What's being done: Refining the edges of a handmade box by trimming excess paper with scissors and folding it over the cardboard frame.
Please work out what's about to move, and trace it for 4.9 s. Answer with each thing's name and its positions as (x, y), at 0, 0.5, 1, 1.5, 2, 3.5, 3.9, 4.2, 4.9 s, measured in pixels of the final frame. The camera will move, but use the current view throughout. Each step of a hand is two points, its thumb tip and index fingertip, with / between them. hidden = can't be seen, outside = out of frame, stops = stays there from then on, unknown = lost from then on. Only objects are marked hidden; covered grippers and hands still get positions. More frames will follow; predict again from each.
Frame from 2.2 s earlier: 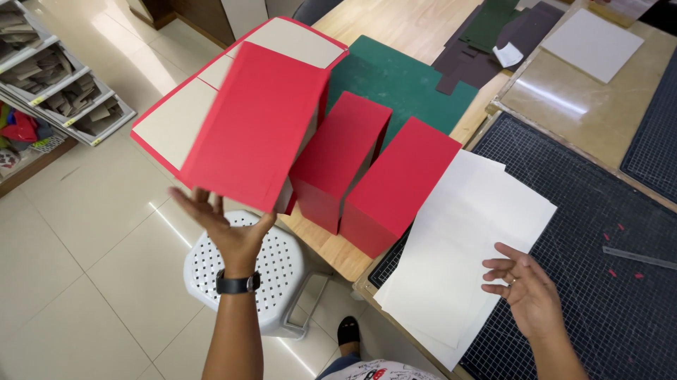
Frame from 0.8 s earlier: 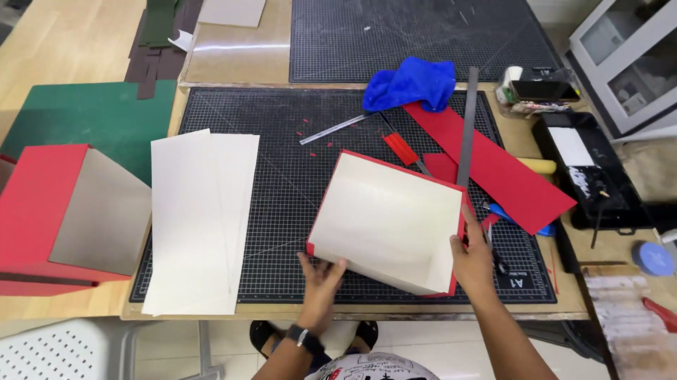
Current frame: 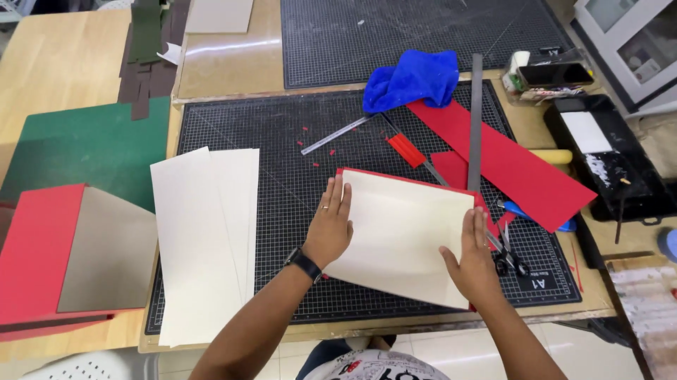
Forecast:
red paper-covered cardboard box: (402, 236) (404, 229) (406, 225) (457, 165) (367, 225) (384, 213) (374, 219) (373, 219) (381, 219)
black-handled scissors: (507, 253) (507, 253) (507, 253) (507, 253) (507, 253) (508, 249) (501, 250) (515, 246) (487, 216)
left hand: (348, 222)/(347, 185) (381, 216)/(401, 177) (388, 199)/(398, 167) (296, 177)/(291, 168) (293, 211)/(313, 208) (432, 217)/(441, 194) (455, 220)/(464, 191) (458, 221)/(464, 189) (466, 220)/(470, 186)
right hand: (442, 249)/(470, 211) (421, 220)/(426, 180) (380, 260)/(387, 222) (495, 177)/(496, 146) (415, 211)/(408, 203) (508, 264)/(522, 263) (500, 268)/(513, 265) (511, 266)/(527, 257) (502, 237)/(507, 227)

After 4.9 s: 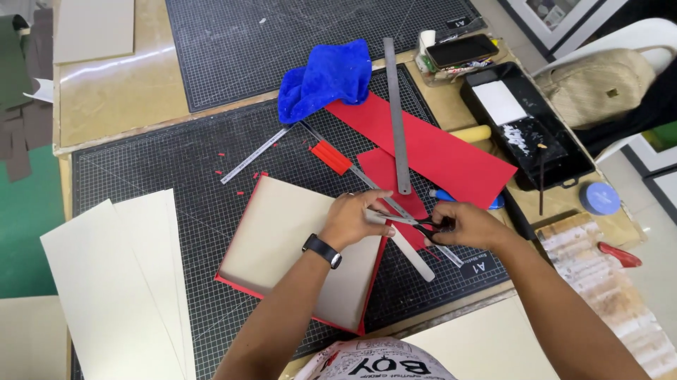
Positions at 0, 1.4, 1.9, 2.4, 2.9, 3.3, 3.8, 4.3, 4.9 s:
black-handled scissors: (415, 223) (416, 220) (416, 221) (397, 236) (391, 230) (378, 193) (271, 184) (267, 183) (305, 192)
left hand: (393, 234)/(392, 195) (392, 234)/(395, 200) (398, 240)/(393, 193) (383, 233)/(392, 195) (381, 233)/(390, 196) (319, 192)/(317, 158) (261, 179)/(251, 151) (261, 179)/(251, 154) (210, 288)/(167, 281)
right hand: (435, 240)/(438, 228) (437, 237)/(437, 229) (431, 236)/(433, 233) (397, 259)/(408, 243) (389, 251)/(401, 245) (383, 210)/(396, 204) (303, 201)/(315, 191) (301, 194)/(311, 189) (323, 211)/(342, 212)

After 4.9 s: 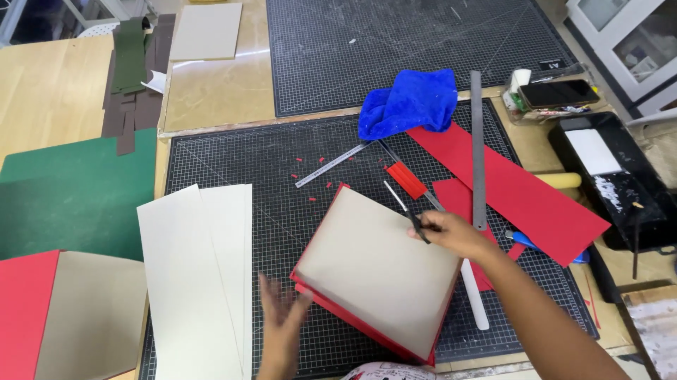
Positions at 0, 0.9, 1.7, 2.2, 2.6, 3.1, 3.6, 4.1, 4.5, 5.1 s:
red paper-covered cardboard box: (379, 272) (352, 240) (342, 245) (344, 245) (347, 246) (352, 244) (350, 244) (351, 246) (351, 250) (344, 256)
black-handled scissors: (409, 214) (454, 297) (437, 273) (431, 269) (441, 260) (439, 286) (434, 273) (434, 271) (465, 257) (422, 322)
left hand: (309, 289)/(258, 273) (422, 277)/(436, 235) (426, 282)/(424, 262) (428, 285)/(423, 262) (423, 272)/(427, 257) (435, 242)/(436, 241) (435, 241)/(436, 240) (435, 242)/(436, 239) (363, 189)/(364, 169) (394, 208)/(390, 214)
right hand: (408, 234)/(425, 237) (450, 316)/(454, 315) (449, 286)/(455, 271) (439, 279)/(443, 263) (442, 275)/(450, 265) (428, 304)/(441, 309) (421, 288)/(433, 297) (421, 288)/(431, 300) (448, 264)/(451, 272) (414, 344)/(421, 345)

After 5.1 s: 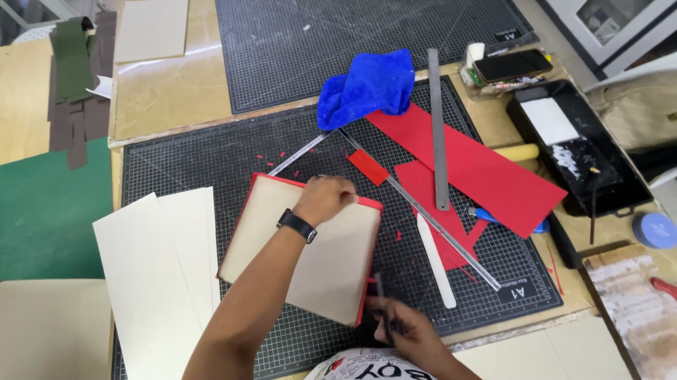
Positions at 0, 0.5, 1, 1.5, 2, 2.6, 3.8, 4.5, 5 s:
red paper-covered cardboard box: (303, 248) (307, 248) (305, 249) (305, 250) (305, 246) (304, 225) stops
black-handled scissors: (383, 306) (400, 247) (397, 236) (395, 230) (422, 243) (398, 267) (402, 258) (397, 258) (407, 251)
left hand: (353, 195)/(350, 200) (384, 208)/(375, 211) (379, 206)/(373, 210) (384, 214)/(378, 206) (380, 258)/(383, 248) (363, 289)/(355, 285) (362, 279)/(372, 237) (362, 280)/(372, 239) (364, 286)/(369, 244)
right hand: (375, 329)/(381, 329) (393, 267)/(414, 273) (392, 256)/(404, 253) (390, 250)/(400, 251) (416, 260)/(426, 262) (418, 286)/(423, 272) (425, 273)/(429, 250) (421, 269)/(428, 250) (417, 269)/(426, 262)

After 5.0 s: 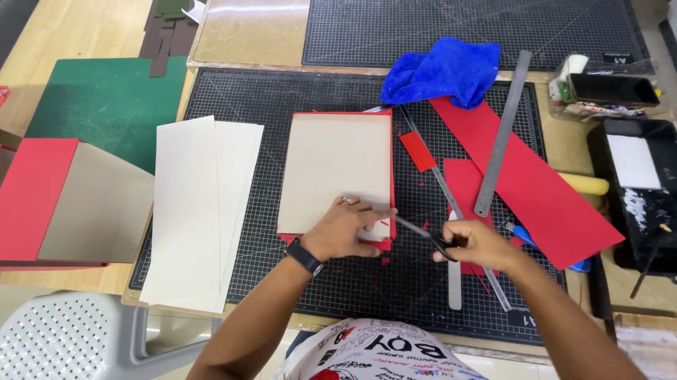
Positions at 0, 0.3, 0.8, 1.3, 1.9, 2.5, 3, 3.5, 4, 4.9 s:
red paper-covered cardboard box: (337, 179) (336, 181) (340, 182) (336, 181) (329, 178) (329, 179) (336, 212) (337, 217) (339, 213) (336, 211)
black-handled scissors: (428, 236) (447, 240) (442, 256) (408, 264) (394, 239) (390, 236) (432, 220) (423, 200) (414, 189) (445, 175)
left hand: (377, 254)/(394, 217) (373, 233)/(384, 233) (307, 207)/(301, 186) (379, 244)/(377, 241) (369, 228)/(370, 227) (373, 230)/(373, 229) (373, 297)/(369, 287) (398, 157)/(404, 146) (400, 152)/(410, 128) (405, 159)/(393, 153)
right hand: (433, 257)/(444, 253) (441, 261)/(455, 265) (437, 275)/(450, 276) (411, 282)/(422, 267) (395, 250)/(407, 237) (394, 248)/(404, 245) (426, 238)/(439, 245) (417, 219)/(428, 221) (406, 210)/(419, 210) (447, 196)/(459, 186)

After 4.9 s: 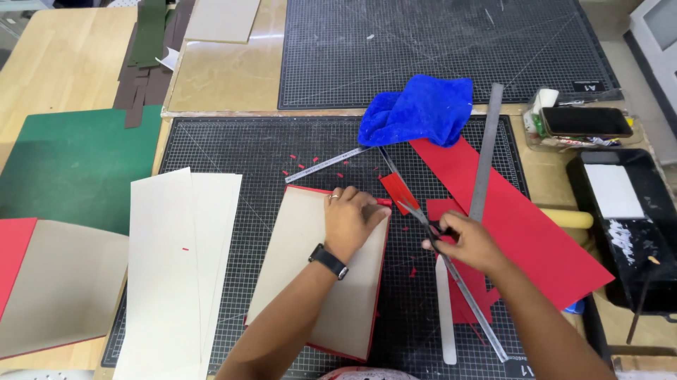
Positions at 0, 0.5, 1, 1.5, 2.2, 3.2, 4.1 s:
black-handled scissors: (428, 225) (421, 207) (421, 205) (424, 206) (418, 233) (397, 229) (393, 276)
left hand: (386, 213)/(373, 205) (394, 214)/(381, 202) (395, 214)/(384, 201) (395, 215)/(384, 202) (391, 224)/(382, 203) (382, 208)/(382, 205) (388, 243)/(382, 222)
right hand: (432, 247)/(443, 236) (440, 222)/(448, 208) (441, 217)/(449, 206) (445, 213)/(451, 209) (415, 254)/(422, 250) (397, 244)/(405, 237) (377, 297)/(382, 303)

